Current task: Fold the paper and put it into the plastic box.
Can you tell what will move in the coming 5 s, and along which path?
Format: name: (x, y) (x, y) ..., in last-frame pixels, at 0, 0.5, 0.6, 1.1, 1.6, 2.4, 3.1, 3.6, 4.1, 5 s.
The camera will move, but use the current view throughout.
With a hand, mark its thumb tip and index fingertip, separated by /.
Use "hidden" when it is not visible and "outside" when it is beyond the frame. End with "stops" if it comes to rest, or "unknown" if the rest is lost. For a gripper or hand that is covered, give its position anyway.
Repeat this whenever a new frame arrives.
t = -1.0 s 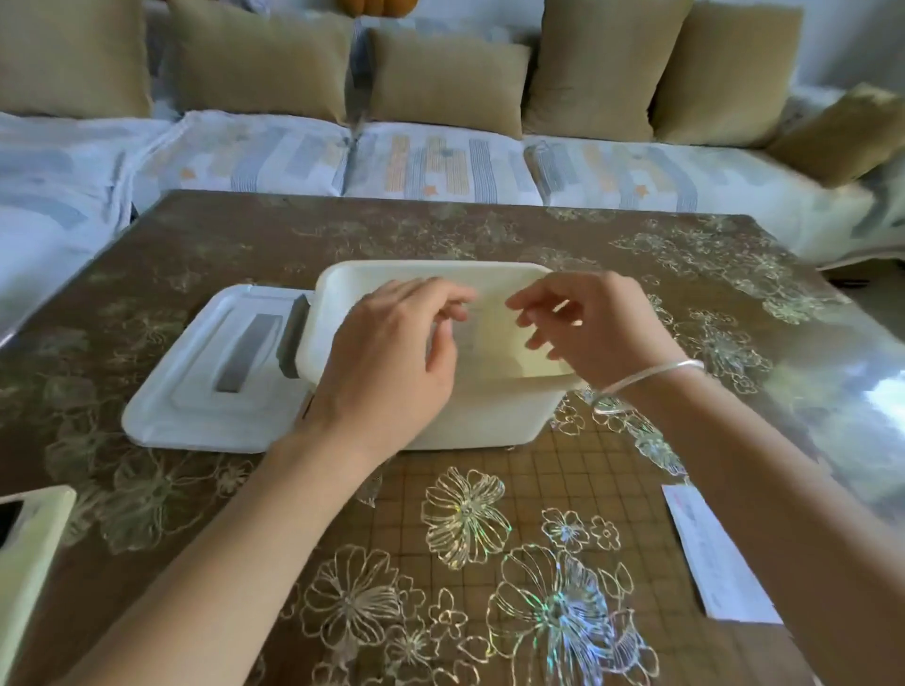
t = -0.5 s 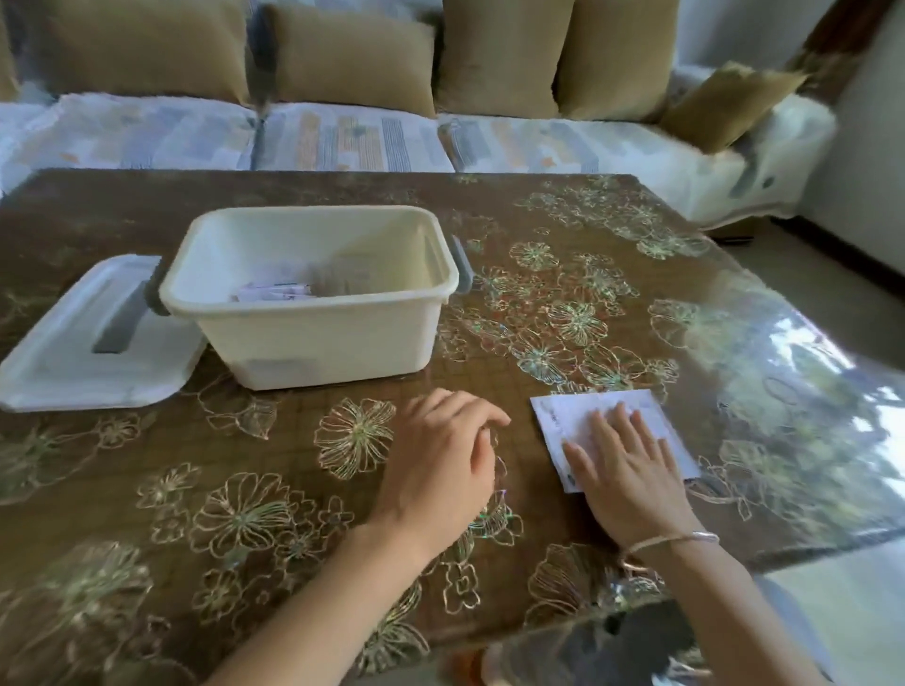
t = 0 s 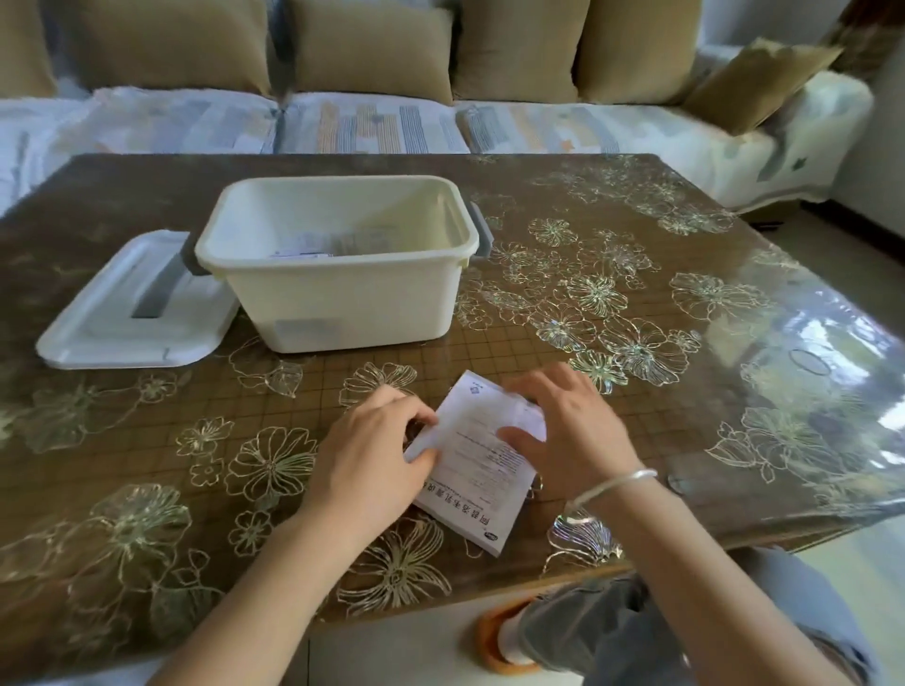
white printed paper leaflet: (477, 460) (480, 448) (482, 416) (425, 460) (421, 470) (418, 473) (420, 451) (419, 450) (433, 451) (388, 445)
left hand: (437, 437)/(440, 412) (442, 438)/(433, 392) (433, 423)/(418, 364) (383, 508)/(395, 458) (392, 479)/(366, 494) (390, 490)/(391, 468) (382, 446)/(371, 468) (386, 457)/(373, 418) (384, 453)/(406, 441) (427, 463)/(402, 445)
right hand: (493, 428)/(500, 377) (511, 412)/(529, 406) (523, 376)/(543, 379) (479, 496)/(474, 488) (433, 474)/(441, 425) (445, 507)/(439, 490) (449, 429)/(450, 432) (435, 443)/(442, 423) (419, 456)/(463, 417) (417, 452)/(407, 460)

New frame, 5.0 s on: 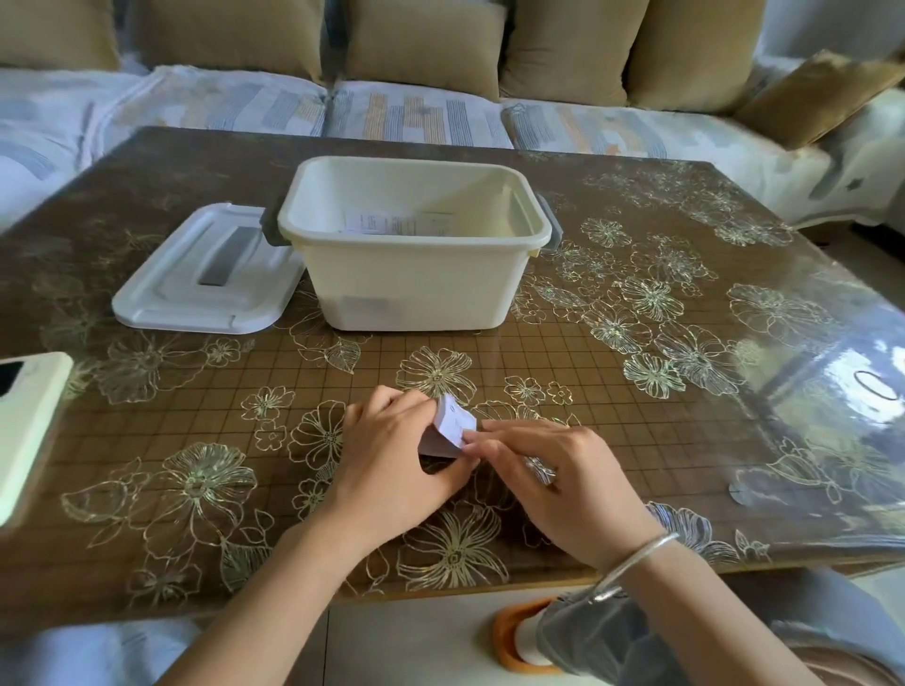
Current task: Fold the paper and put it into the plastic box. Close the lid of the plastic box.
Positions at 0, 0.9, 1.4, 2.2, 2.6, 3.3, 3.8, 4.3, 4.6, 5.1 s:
white printed paper leaflet: (451, 427) (446, 435) (447, 170) (394, 225) (371, 236) (358, 200) (358, 200) hidden hidden hidden
white plastic lid with grey handle: (215, 265) (215, 265) (215, 265) (215, 265) (215, 265) (214, 257) (189, 193) (427, 143) (437, 181) (438, 194)
left hand: (487, 449)/(456, 430) (443, 445)/(451, 407) (357, 165)/(373, 169) (362, 228)/(383, 234) (308, 141)/(357, 159) (296, 301)/(259, 262) (150, 205)/(156, 193) (343, 195)/(386, 156) (356, 224)/(402, 198) (377, 213)/(397, 221)
right hand: (484, 436)/(467, 444) (438, 439)/(451, 412) (459, 179)/(462, 171) (420, 203)/(415, 213) (406, 234)/(387, 246) (407, 178)/(444, 253) (460, 252)/(468, 245) (601, 179)/(600, 178) (541, 192)/(556, 181) (543, 222)/(557, 195)

